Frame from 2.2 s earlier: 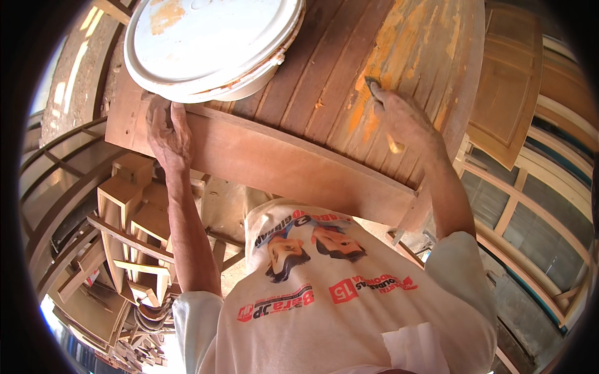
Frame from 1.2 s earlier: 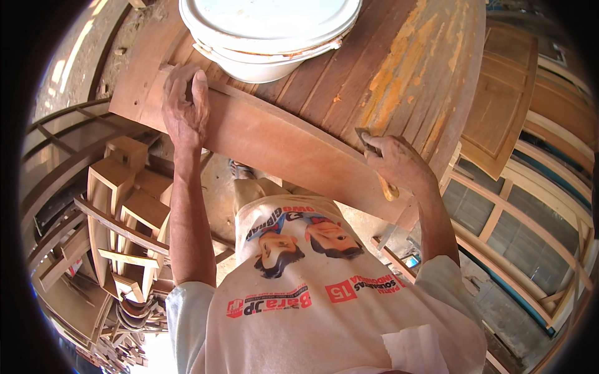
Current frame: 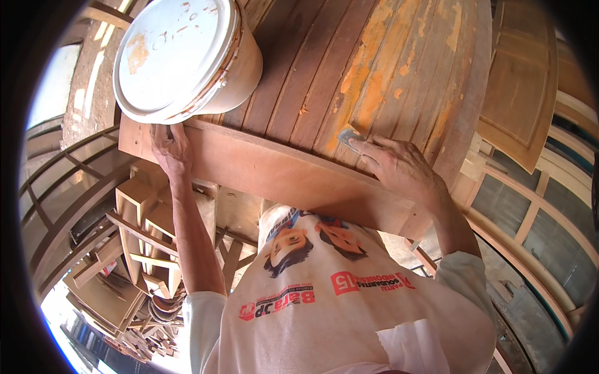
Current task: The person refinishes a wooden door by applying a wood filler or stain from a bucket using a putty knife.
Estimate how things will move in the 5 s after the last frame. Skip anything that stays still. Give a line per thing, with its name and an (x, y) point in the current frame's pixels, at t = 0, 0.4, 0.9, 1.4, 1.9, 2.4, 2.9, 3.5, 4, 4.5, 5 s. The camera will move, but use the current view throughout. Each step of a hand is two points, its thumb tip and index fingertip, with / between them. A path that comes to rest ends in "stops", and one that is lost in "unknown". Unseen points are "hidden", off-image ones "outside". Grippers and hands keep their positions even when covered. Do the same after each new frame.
white plastic bucket: (208, 67) (208, 67) (208, 67) (202, 60) (191, 37) (191, 32) stops
round white bucket lid: (175, 54) (175, 54) (175, 54) (173, 45) (162, 26) (164, 25) (164, 25) (164, 25) (167, 19) outside (114, 2)
putty knife with wooden handle: (361, 148) (375, 96) (366, 128) (349, 118) (341, 129) (366, 154) (377, 157) (317, 129) (281, 101) (228, 69) (290, 84)
left hand: (175, 118)/(172, 112) (164, 120)/(163, 113) (208, 124)/(146, 66) (190, 113)/(147, 66) (143, 96)/(126, 40) (325, 79)/(303, 36) (330, 89)/(316, 48) (172, 85)/(149, 64) (176, 75)/(153, 66) (110, 36)/(101, 29) (80, 71)/(81, 45)
right hand: (370, 158)/(359, 138) (377, 99)/(373, 85) (362, 123)/(363, 105) (345, 115)/(348, 99) (337, 123)/(338, 106) (364, 142)/(368, 121) (374, 144)/(376, 124) (310, 122)/(312, 103) (271, 97)/(282, 73) (233, 97)/(230, 62) (289, 94)/(295, 75)

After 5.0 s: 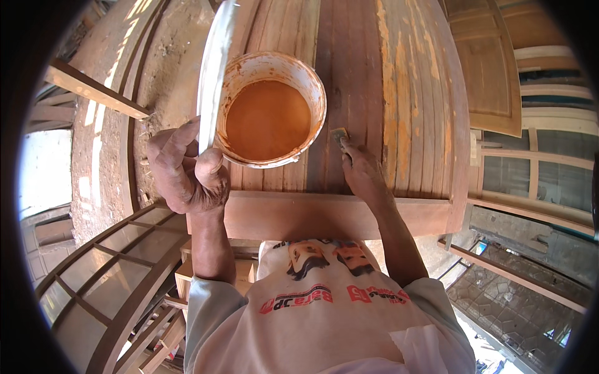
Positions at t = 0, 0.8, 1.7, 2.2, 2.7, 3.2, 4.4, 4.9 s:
round white bucket lid: (216, 75) (178, 90) (147, 108) (142, 165) (146, 193) (151, 219) (189, 214) (190, 214)
putty knife with wooden handle: (344, 148) (343, 114) (347, 116) (385, 128) (272, 124) (278, 132) (276, 122) (325, 73)
left hand: (220, 152)/(189, 119) (189, 168)/(163, 128) (139, 181)/(126, 165) (116, 214)/(126, 206) (126, 236)/(134, 230) (135, 256)/(143, 251) (181, 247)/(182, 242) (169, 247)/(173, 239)
right hand: (347, 156)/(345, 139) (342, 123)/(341, 114) (352, 120)/(352, 106) (383, 136)/(381, 124) (297, 118)/(307, 116) (289, 125)/(295, 127) (279, 115)/(295, 113) (328, 71)/(334, 82)

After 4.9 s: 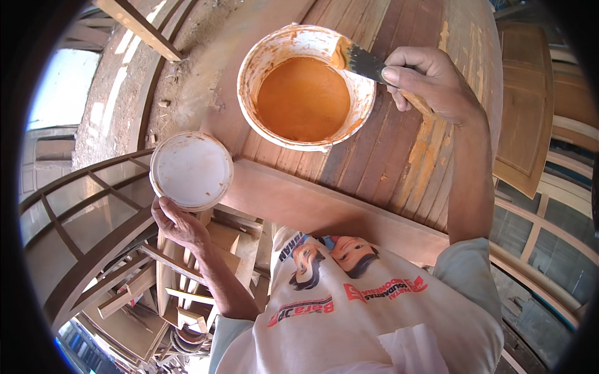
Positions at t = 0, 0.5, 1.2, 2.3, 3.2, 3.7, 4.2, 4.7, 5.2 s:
round white bucket lid: (192, 171) (215, 155) (216, 154) (221, 148) stops
putty knife with wooden handle: (380, 73) (410, 111) (388, 108) (389, 146) (400, 110) (391, 165) (382, 148) (385, 134) (400, 120)
left hand: (162, 199)/(168, 192) (197, 184)/(185, 175) (197, 184)/(186, 175) (200, 181)/(188, 172) stops
right hand: (385, 73)/(385, 85) (412, 114)/(405, 110) (397, 117)/(392, 103) (383, 140)/(381, 125) (392, 103)/(395, 103) (389, 163)/(381, 153) (390, 156)/(379, 143) (394, 141)/(385, 130) (396, 118)/(394, 110)

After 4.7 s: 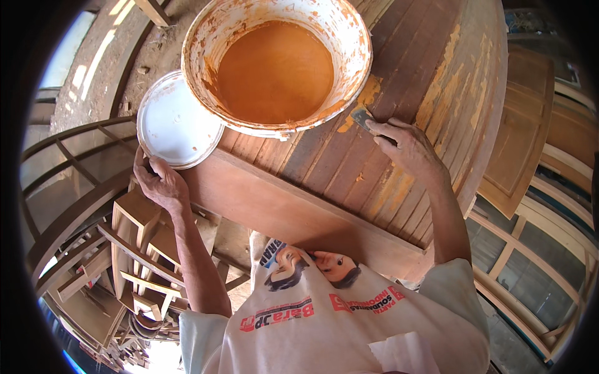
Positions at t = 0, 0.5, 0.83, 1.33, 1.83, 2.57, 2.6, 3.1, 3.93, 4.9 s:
putty knife with wooden handle: (373, 129) (393, 116) (363, 172) (360, 157) (393, 126) (377, 148) (372, 159) (350, 184) (330, 177) (389, 148)
right hand: (381, 139)/(373, 125) (389, 113)/(388, 104) (362, 166)/(356, 143) (368, 171)/(357, 149) (386, 123)/(383, 108) (370, 147)/(369, 135) (366, 157)/(365, 144) (359, 192)/(352, 170) (334, 169)/(346, 167) (389, 149)/(395, 144)

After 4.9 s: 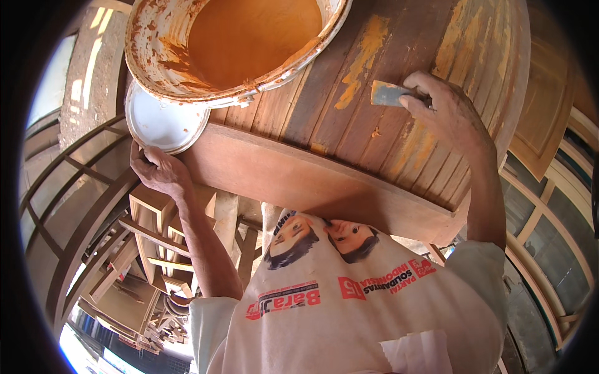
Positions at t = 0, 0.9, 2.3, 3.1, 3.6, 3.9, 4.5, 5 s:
white plastic bucket: (241, 36) (241, 36) (241, 36) (241, 36) (241, 36) (241, 36) (241, 36) (250, 23)
round white bucket lid: (168, 111) (164, 111) (172, 110) (110, 125) outside outside outside (228, 4)
putty knife with wooden handle: (406, 97) (398, 145) (360, 93) (413, 140) (437, 164) (434, 173) (431, 178) (381, 127)
left hand: (146, 147)/(137, 143) (146, 142)/(139, 139) (150, 143)/(143, 134) (79, 179)/(81, 170) (233, 96)/(244, 74) (210, 88)/(219, 67) (205, 85)/(206, 56) (137, 26)/(158, 5)
right hand: (407, 99)/(414, 92) (399, 150)/(404, 137) (365, 105)/(365, 85) (410, 146)/(416, 130) (432, 168)/(441, 156) (430, 177)/(438, 166) (425, 179)/(432, 166) (370, 135)/(367, 117)

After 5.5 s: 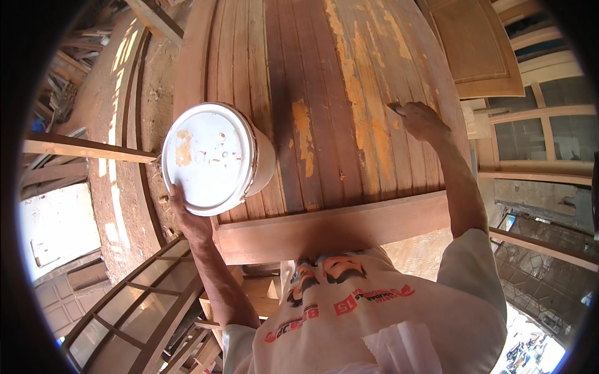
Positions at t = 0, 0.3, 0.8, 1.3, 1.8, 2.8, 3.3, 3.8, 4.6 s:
white plastic bucket: (227, 159) (223, 166) (222, 168) (229, 169) (361, 151) (373, 155) stops
round white bucket lid: (208, 159) (202, 165) (212, 164) (225, 165) (361, 145) (390, 148) stops
putty knife with wooden handle: (402, 111) (370, 111) (271, 128) (288, 123) (437, 126) hidden hidden hidden (451, 180)
left hand: (167, 189)/(175, 170) (164, 195)/(175, 171) (168, 209)/(174, 184) (195, 211)/(184, 191) (322, 170)/(310, 139) (337, 217)/(323, 198) (333, 216)/(321, 198) (339, 231)/(329, 213) (337, 225)/(336, 207)
right hand: (409, 117)/(400, 108) (363, 107)/(358, 94) (258, 128)/(260, 107) (273, 117)/(261, 112) (430, 126)/(409, 112) (389, 146)/(403, 112) (411, 126)/(415, 113) (461, 164)/(456, 158) (463, 173)/(449, 165)

